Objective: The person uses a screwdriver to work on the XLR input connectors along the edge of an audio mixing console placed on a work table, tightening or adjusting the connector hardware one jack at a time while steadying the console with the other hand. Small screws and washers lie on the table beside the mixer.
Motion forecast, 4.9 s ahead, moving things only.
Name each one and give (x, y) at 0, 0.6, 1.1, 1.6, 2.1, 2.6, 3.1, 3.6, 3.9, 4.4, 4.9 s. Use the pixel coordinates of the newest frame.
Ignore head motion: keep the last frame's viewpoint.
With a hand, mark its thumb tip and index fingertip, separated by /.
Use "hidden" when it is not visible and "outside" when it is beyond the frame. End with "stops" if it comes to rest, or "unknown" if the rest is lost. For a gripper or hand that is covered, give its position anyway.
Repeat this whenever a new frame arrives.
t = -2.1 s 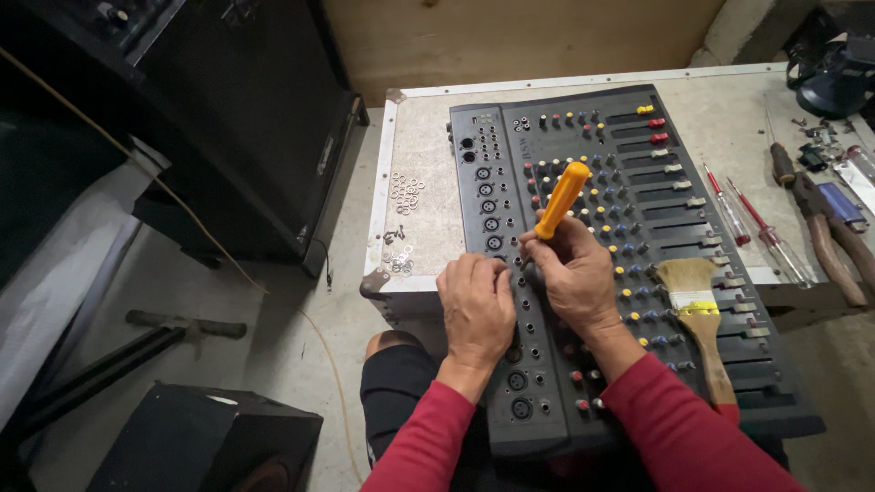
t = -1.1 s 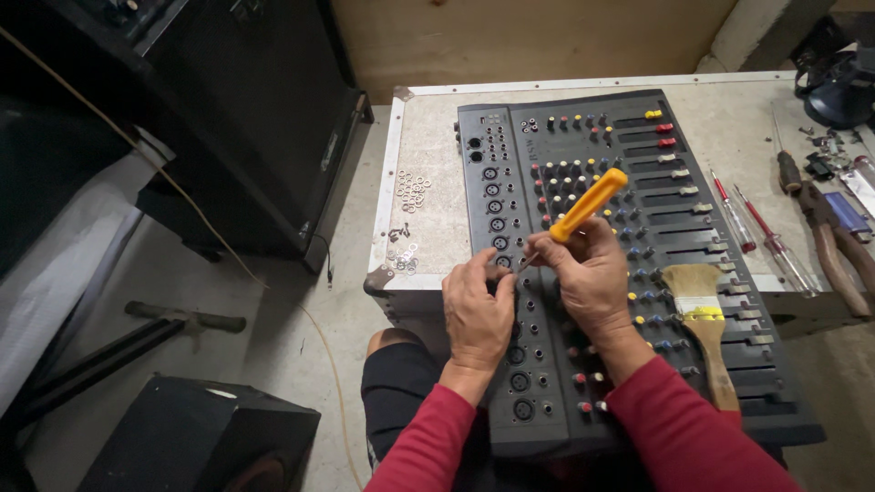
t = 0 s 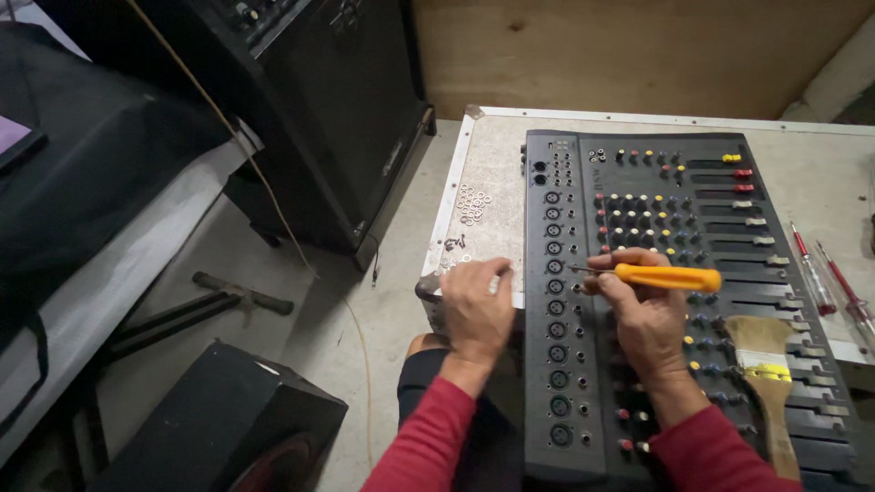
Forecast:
orange-handled screwdriver: (645, 276) (613, 282) (617, 281) (645, 264) (624, 265) (622, 265) (600, 248) (581, 235) (577, 231) (577, 250) (582, 245)
left hand: (510, 274)/(507, 265) (462, 247)/(462, 241) (455, 241)/(458, 233) (556, 311)/(514, 268) (561, 312)/(534, 276) (561, 312)/(534, 277) (561, 313)/(534, 277) (556, 285)/(554, 280) (556, 283)/(554, 280) (556, 284)/(551, 283) (551, 292)/(555, 281)
right hand: (608, 276)/(612, 257) (583, 284)/(589, 266) (587, 281)/(591, 263) (616, 264)/(626, 253) (595, 269)/(599, 260) (593, 272)/(600, 260) (574, 263)/(587, 247) (549, 258)/(567, 251) (548, 255)/(564, 249) (561, 275)/(549, 263) (561, 276)/(560, 264)

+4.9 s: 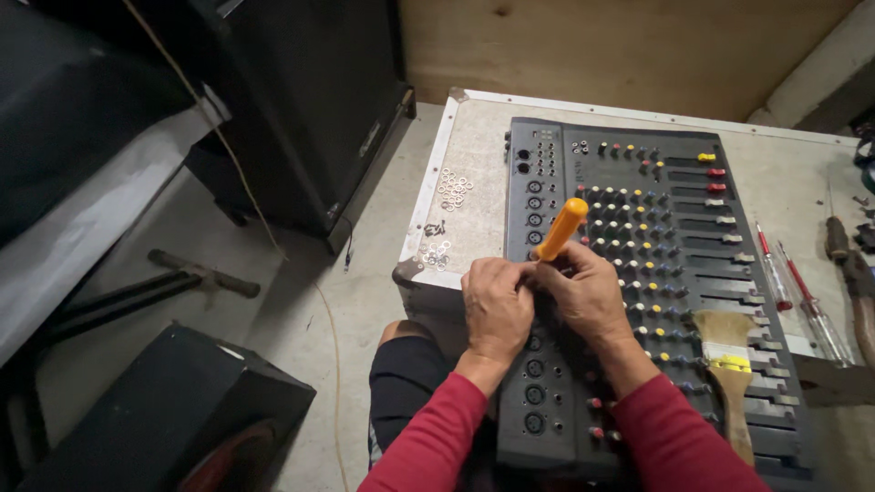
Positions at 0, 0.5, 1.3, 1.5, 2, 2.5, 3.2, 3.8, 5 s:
left hand: (527, 282)/(531, 271) (532, 303)/(499, 261) (530, 298)/(508, 269) (529, 292)/(523, 270) (531, 284)/(526, 273) (532, 304)/(509, 277) (531, 285)/(524, 276) (534, 293)/(512, 266) (531, 285)/(526, 268)
right hand: (536, 266)/(536, 254) (526, 266)/(531, 246) (535, 265)/(540, 242) (539, 264)/(541, 239) (535, 262)/(539, 238) (539, 265)/(545, 235) (531, 268)/(539, 244) (536, 268)/(544, 236) (534, 264)/(537, 236)

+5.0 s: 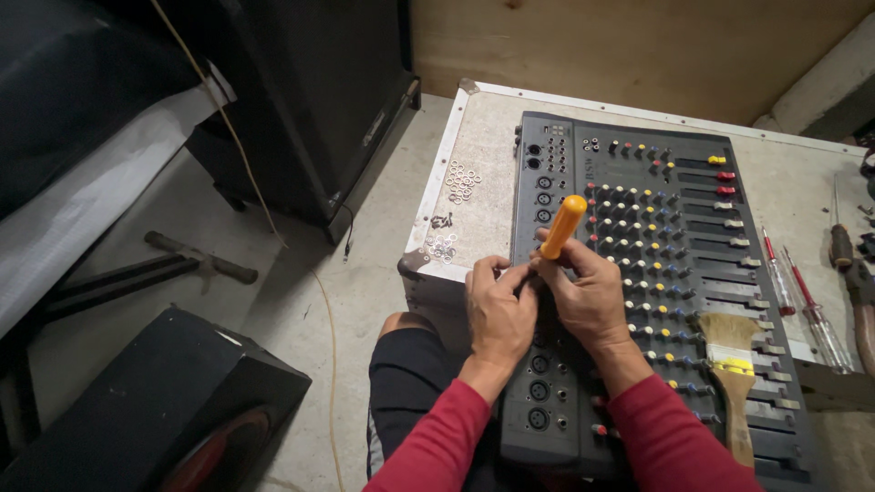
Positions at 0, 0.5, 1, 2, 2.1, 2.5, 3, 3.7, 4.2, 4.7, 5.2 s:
left hand: (534, 282)/(530, 265) (538, 278)/(533, 273) (535, 293)/(513, 260) (539, 291)/(520, 264) (538, 293)/(521, 264) (541, 295)/(527, 267) (535, 275)/(533, 277) (538, 276)/(527, 275) (534, 275)/(531, 271) (533, 272)/(525, 272) (541, 280)/(530, 266)

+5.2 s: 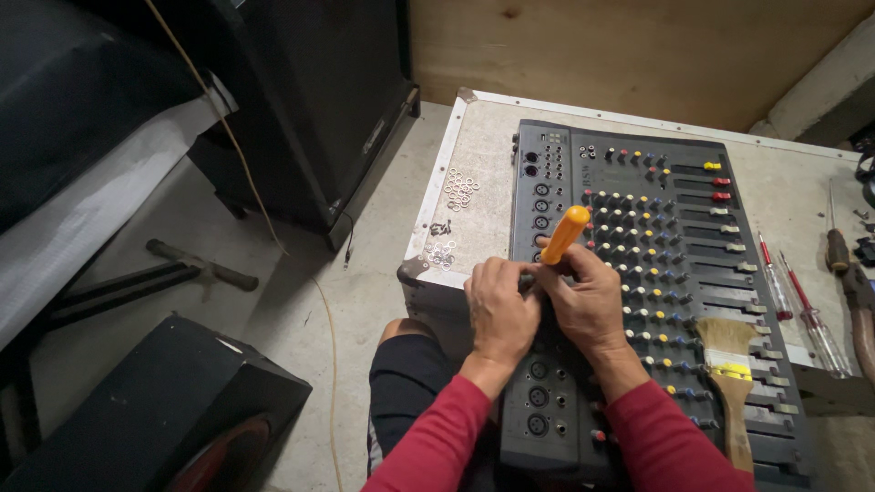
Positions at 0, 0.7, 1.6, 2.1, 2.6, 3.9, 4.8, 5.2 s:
orange-handled screwdriver: (561, 241) (568, 238) (567, 236) (564, 232) (561, 242) (573, 240) (583, 231) (580, 230)
right hand: (533, 267)/(542, 243) (542, 266)/(550, 235) (540, 265)/(551, 232) (542, 264)/(547, 235) (537, 268)/(545, 242) (545, 265)/(553, 236) (558, 263)/(567, 229) (554, 263)/(563, 232)

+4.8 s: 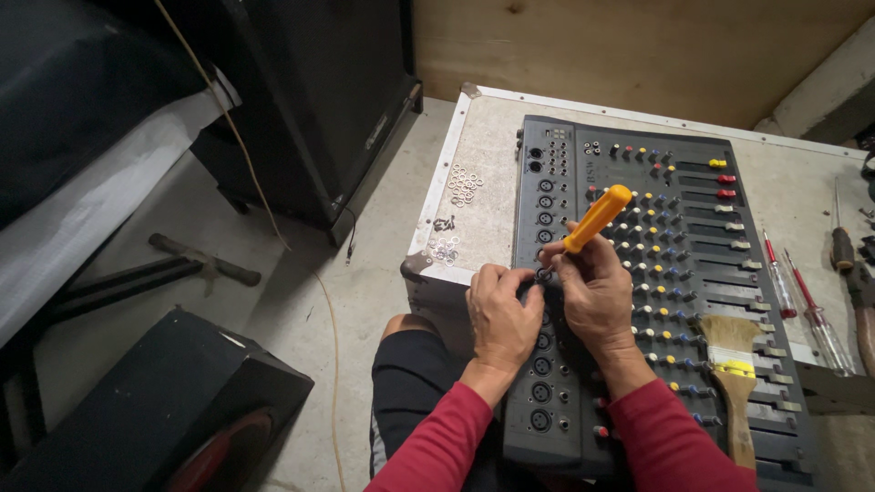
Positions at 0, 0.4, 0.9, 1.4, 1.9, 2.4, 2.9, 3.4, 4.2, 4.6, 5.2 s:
orange-handled screwdriver: (587, 228) (583, 227) (572, 238) (604, 233) (608, 251) (606, 252) (602, 253) (602, 253) (581, 265) (580, 264) (617, 251)
left hand: (539, 289)/(531, 274) (539, 287)/(534, 276) (537, 284)/(536, 276) (536, 280)/(532, 274) (522, 276)/(519, 271) (520, 279)/(517, 276) (517, 277)/(513, 275) (519, 277)/(506, 270) (449, 245)/(451, 239) (437, 234)/(432, 217) (510, 263)/(504, 243)
right hand: (561, 260)/(570, 225) (557, 260)/(566, 229) (558, 258)/(569, 242) (575, 247)/(590, 236) (570, 254)/(584, 235) (568, 257)/(581, 238) (564, 261)/(576, 242) (561, 261)/(575, 241) (558, 261)/(556, 249) (556, 260)/(553, 249) (592, 248)/(613, 235)

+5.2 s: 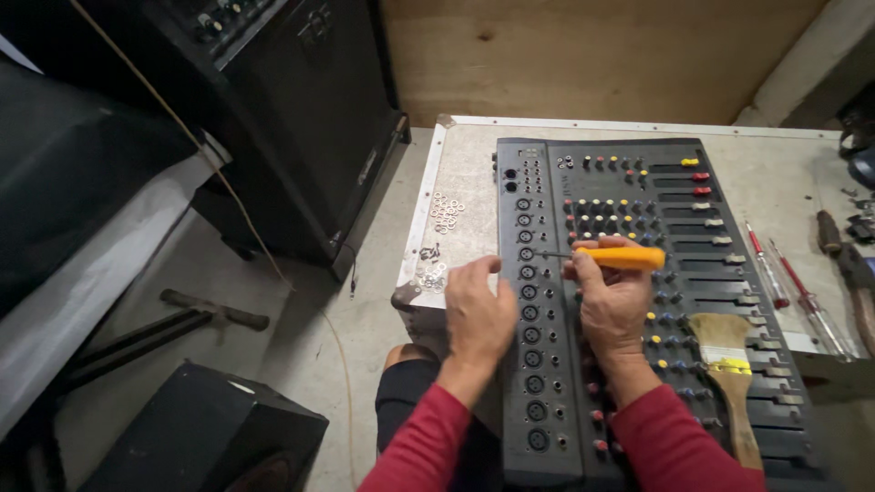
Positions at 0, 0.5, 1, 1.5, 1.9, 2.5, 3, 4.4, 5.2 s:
orange-handled screwdriver: (607, 257) (608, 252) (604, 253) (603, 253) (581, 246) (557, 230) (564, 227) (567, 236) (577, 234)
left hand: (503, 280)/(496, 262) (550, 305)/(515, 264) (551, 307)/(517, 267) (551, 307)/(520, 270) (551, 307)/(524, 273) (553, 306)/(527, 275) (552, 304)/(525, 273) (557, 305)/(532, 275) (556, 307)/(535, 281)
right hand: (582, 257)/(602, 242) (586, 251)/(596, 245) (580, 252)/(590, 247) (579, 252)/(589, 249) (554, 257)/(566, 243) (527, 245)/(557, 252) (549, 251)/(545, 235) (543, 269)/(552, 261) (552, 269)/(553, 246)

